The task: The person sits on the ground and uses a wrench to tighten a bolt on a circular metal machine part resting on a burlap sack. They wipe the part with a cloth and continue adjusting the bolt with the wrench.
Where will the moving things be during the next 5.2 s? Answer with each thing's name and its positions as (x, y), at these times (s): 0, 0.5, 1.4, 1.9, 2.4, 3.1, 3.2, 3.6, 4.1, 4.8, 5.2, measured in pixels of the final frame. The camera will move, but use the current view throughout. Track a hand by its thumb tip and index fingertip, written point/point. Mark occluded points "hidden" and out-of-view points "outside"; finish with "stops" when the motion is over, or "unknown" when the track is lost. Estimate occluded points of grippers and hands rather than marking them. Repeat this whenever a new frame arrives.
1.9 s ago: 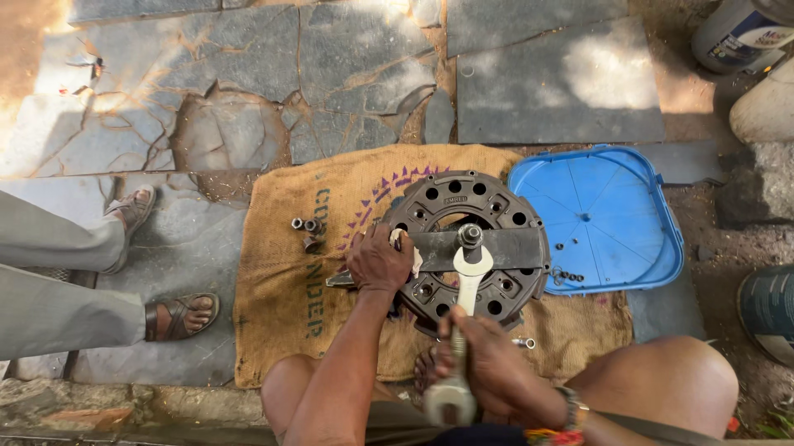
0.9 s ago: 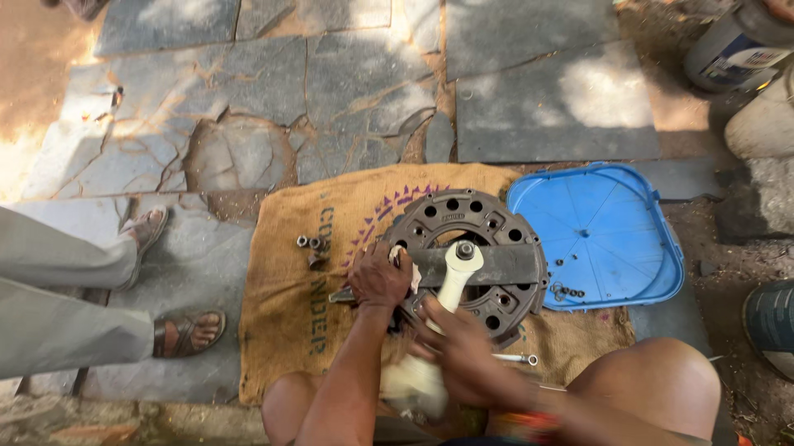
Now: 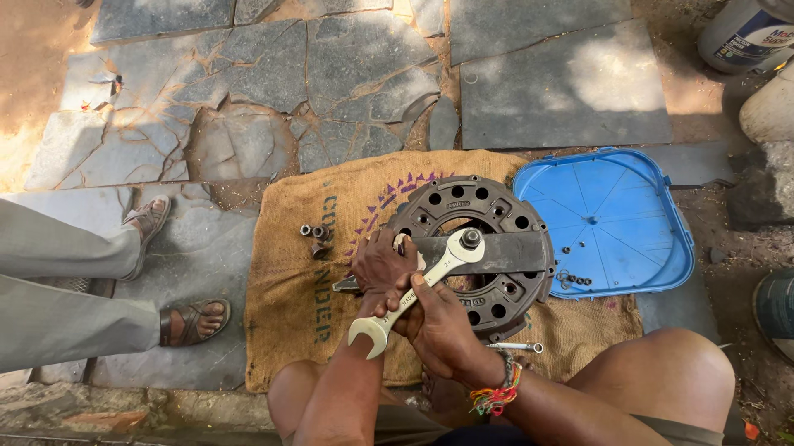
large silver open-ended wrench: (416, 291) (495, 322) (420, 295) (471, 326) (449, 322) (422, 300) (462, 323) (455, 326) (411, 300) (492, 320) (445, 322)
right hand: (420, 277)/(403, 289) (484, 307)/(478, 332) (425, 281)/(415, 297) (469, 312)/(459, 333) (444, 303)/(430, 328) (422, 274)/(408, 292) (449, 292)/(442, 312) (452, 306)/(438, 327) (419, 275)/(400, 294) (484, 307)/(481, 329) (446, 298)/(428, 320)

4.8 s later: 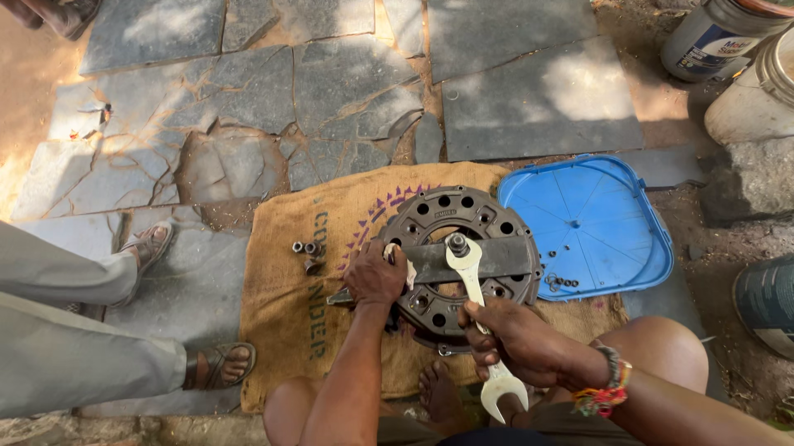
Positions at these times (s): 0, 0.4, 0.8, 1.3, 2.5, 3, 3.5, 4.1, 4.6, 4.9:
large silver open-ended wrench: (480, 322) (435, 327) (404, 299) (406, 295) (442, 328) (466, 316) (449, 319) (431, 317) (447, 335) (415, 304)
right hand: (472, 311)/(470, 332) (436, 304)/(420, 326) (421, 277)/(391, 288) (409, 277)/(396, 294) (438, 304)/(423, 329) (447, 309)/(455, 323) (448, 293)/(432, 318) (429, 291)/(416, 312) (450, 310)/(437, 335) (429, 280)/(407, 295)

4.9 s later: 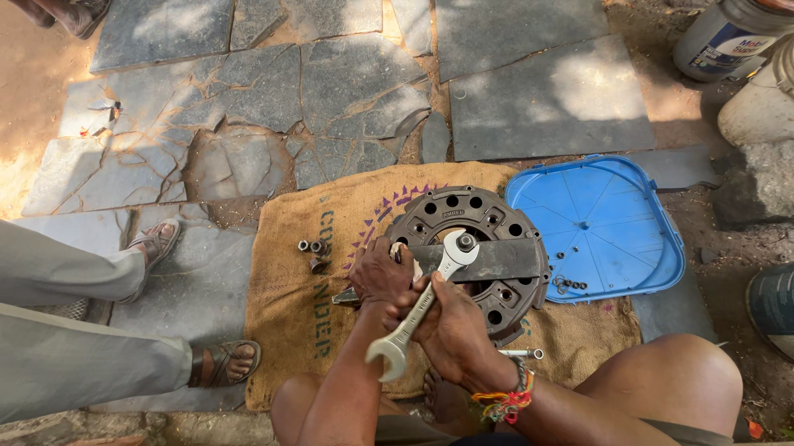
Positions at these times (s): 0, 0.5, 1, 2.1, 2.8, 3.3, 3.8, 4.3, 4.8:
large silver open-ended wrench: (426, 301) (452, 317) (463, 330) (477, 320) (424, 304) (468, 321) (443, 326) (428, 313) (474, 333)
right hand: (441, 276)/(418, 291) (441, 292)/(440, 301) (449, 296)/(447, 328) (454, 306)/(464, 319) (436, 266)/(410, 293) (456, 313)/(455, 319) (440, 291)/(428, 322) (422, 277)/(415, 306) (449, 317)/(457, 334)

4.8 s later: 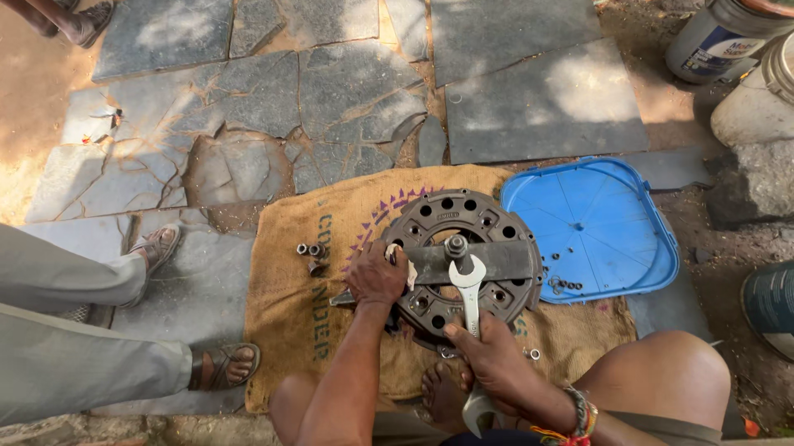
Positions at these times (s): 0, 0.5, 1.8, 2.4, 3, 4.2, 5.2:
large silver open-ended wrench: (473, 337) (423, 309) (443, 327) (439, 324) (484, 333) (475, 322) (445, 320)
left hand: (399, 252)/(388, 253) (419, 288)/(394, 246) (430, 293)/(393, 245) (432, 300)/(396, 245) (443, 294)/(398, 236) (440, 299)/(395, 241) (441, 300)/(396, 239)
right hand: (448, 321)/(456, 338) (433, 267)/(412, 300) (444, 289)/(433, 317) (441, 297)/(425, 316) (469, 321)/(470, 344) (455, 315)/(460, 328) (432, 316)/(436, 319)

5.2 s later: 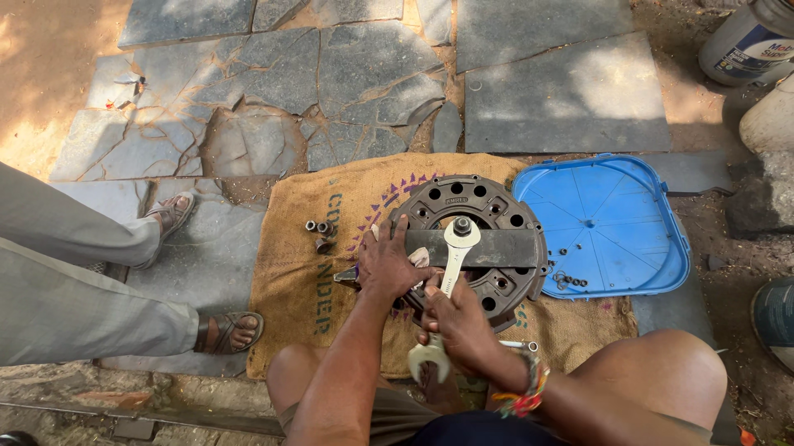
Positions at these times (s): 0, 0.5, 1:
large silver open-ended wrench: (445, 295) (462, 306) (452, 297)
right hand: (433, 290)/(436, 293) (436, 293)/(443, 312) (453, 258)/(434, 291)

